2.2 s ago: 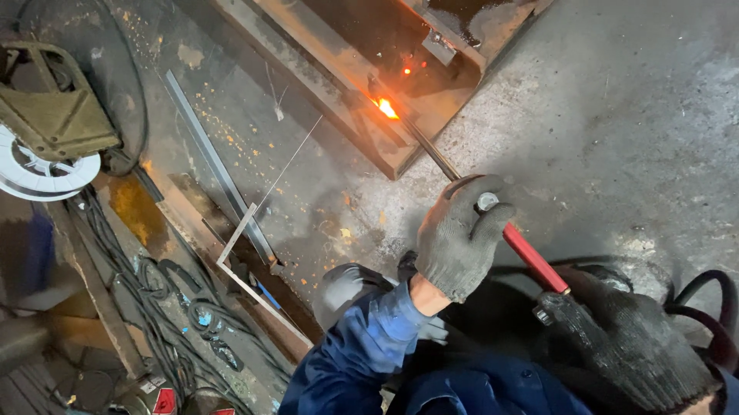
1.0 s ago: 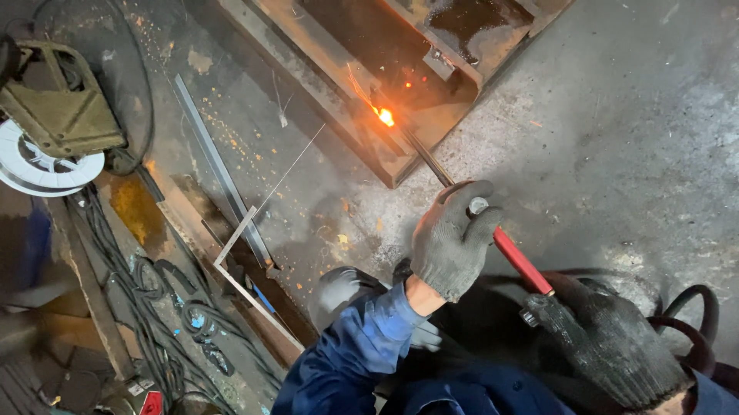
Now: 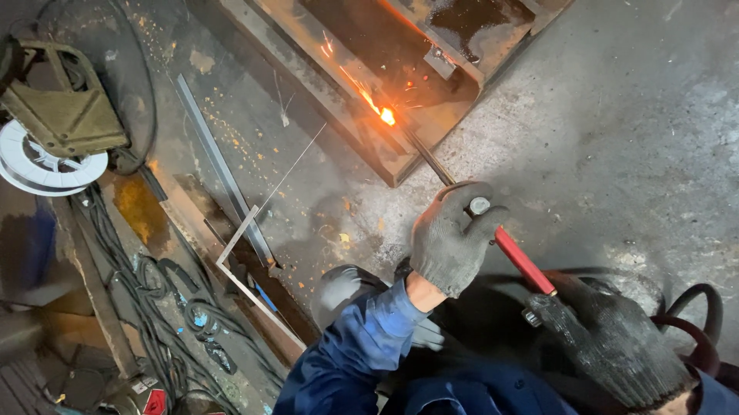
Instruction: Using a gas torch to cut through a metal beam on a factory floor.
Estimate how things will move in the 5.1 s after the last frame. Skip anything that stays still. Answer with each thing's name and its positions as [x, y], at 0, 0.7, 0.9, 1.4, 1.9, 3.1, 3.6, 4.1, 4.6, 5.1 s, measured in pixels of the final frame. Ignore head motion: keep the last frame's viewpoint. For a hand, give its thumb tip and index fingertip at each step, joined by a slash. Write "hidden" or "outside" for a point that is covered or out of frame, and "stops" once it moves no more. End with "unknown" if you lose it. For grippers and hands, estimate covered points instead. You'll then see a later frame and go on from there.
right hand: [537, 307]/[540, 276] [528, 331]/[528, 287] [536, 306]/[538, 277] [547, 353]/[528, 301] [531, 314]/[536, 279] [534, 313]/[548, 280] [533, 317]/[546, 276] [555, 334]/[547, 291] [540, 322]/[546, 280] [533, 312]/[552, 284]

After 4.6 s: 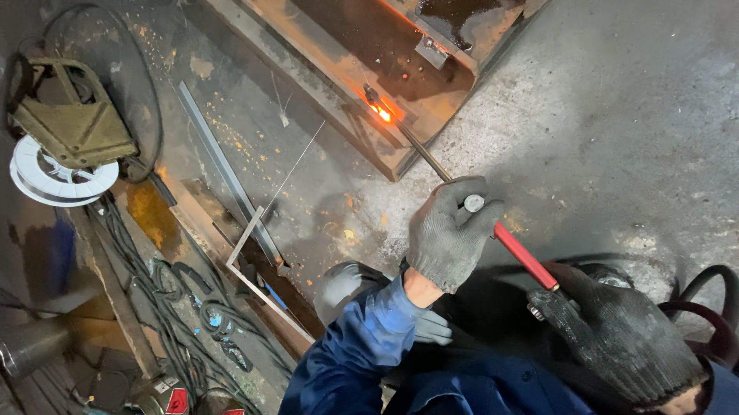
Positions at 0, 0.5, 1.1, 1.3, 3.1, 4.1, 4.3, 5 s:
gas cutting torch with red handle: [473, 205] [476, 204] [477, 204] [477, 204] hidden [490, 197] [483, 199] [482, 203]
left hand: [499, 207]/[483, 190] [501, 208]/[485, 190] [502, 208]/[483, 190] [498, 208]/[486, 178] [517, 217]/[524, 205] [516, 213]/[484, 169] [508, 205]/[489, 176] [506, 206]/[490, 179]

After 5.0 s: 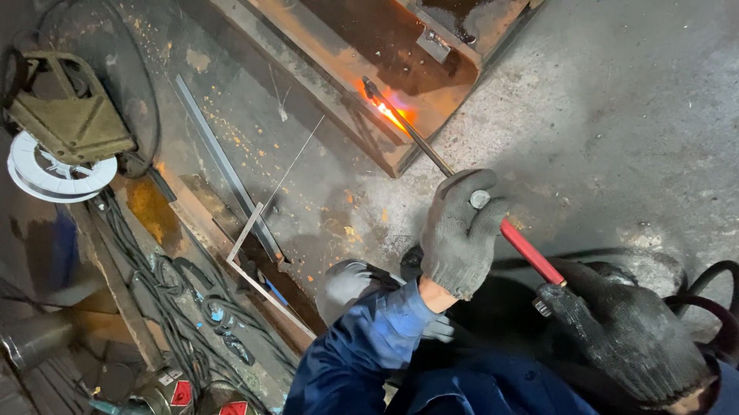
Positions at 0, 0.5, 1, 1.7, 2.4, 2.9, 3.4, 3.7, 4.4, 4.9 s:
left hand: [503, 206]/[487, 179] [496, 203]/[481, 174] stops
right hand: [544, 298]/[560, 272] [538, 304]/[548, 263] [533, 305]/[534, 261] [537, 305]/[535, 263] [544, 312]/[528, 266] [543, 309]/[540, 264] [548, 317]/[528, 278] [533, 311]/[536, 263] [528, 298]/[545, 262] [529, 301]/[543, 261]

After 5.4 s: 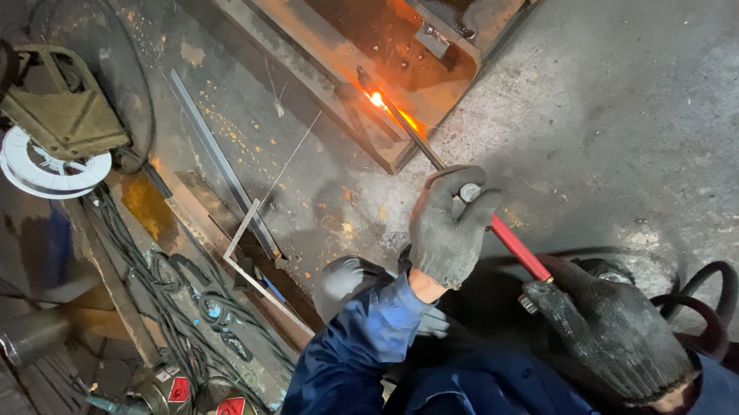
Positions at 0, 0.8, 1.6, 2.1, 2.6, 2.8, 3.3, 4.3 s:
right hand: [531, 307]/[536, 262] [528, 297]/[541, 260] [522, 295]/[538, 256] [519, 294]/[530, 261] [522, 303]/[530, 256] [526, 316]/[525, 267] [525, 295]/[535, 262] [524, 292]/[530, 256]

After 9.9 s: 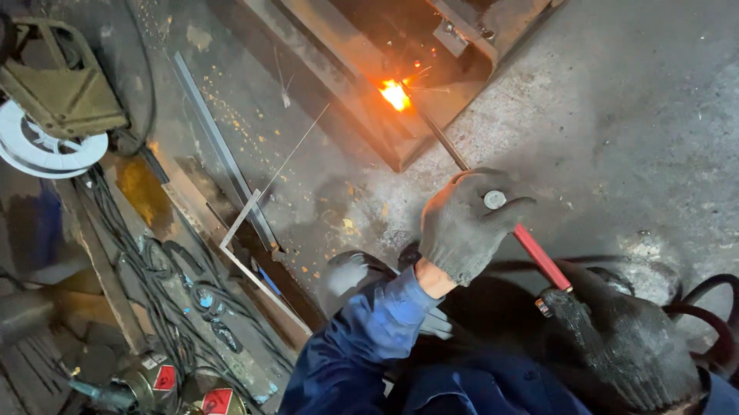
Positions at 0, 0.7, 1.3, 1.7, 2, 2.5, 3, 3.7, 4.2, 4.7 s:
gas cutting torch with red handle: [494, 203] [498, 202] [494, 206] [506, 206] [503, 207] [502, 207] [501, 208] [484, 199] stops
left hand: [526, 207]/[504, 184] [529, 205]/[503, 181] [522, 211]/[501, 195] [532, 213]/[520, 186] [531, 216]/[521, 179] [530, 214]/[521, 180] [528, 213]/[520, 179] [488, 223]/[492, 204] [483, 225]/[494, 195] [483, 229]/[497, 213]
right hand: [548, 302]/[564, 264] [549, 298]/[560, 260] [541, 300]/[553, 262] [600, 292]/[602, 262] [664, 280]/[663, 254] [655, 285]/[654, 260] [545, 300]/[562, 273] [541, 303]/[540, 265] [529, 300]/[543, 257] [537, 300]/[540, 265]

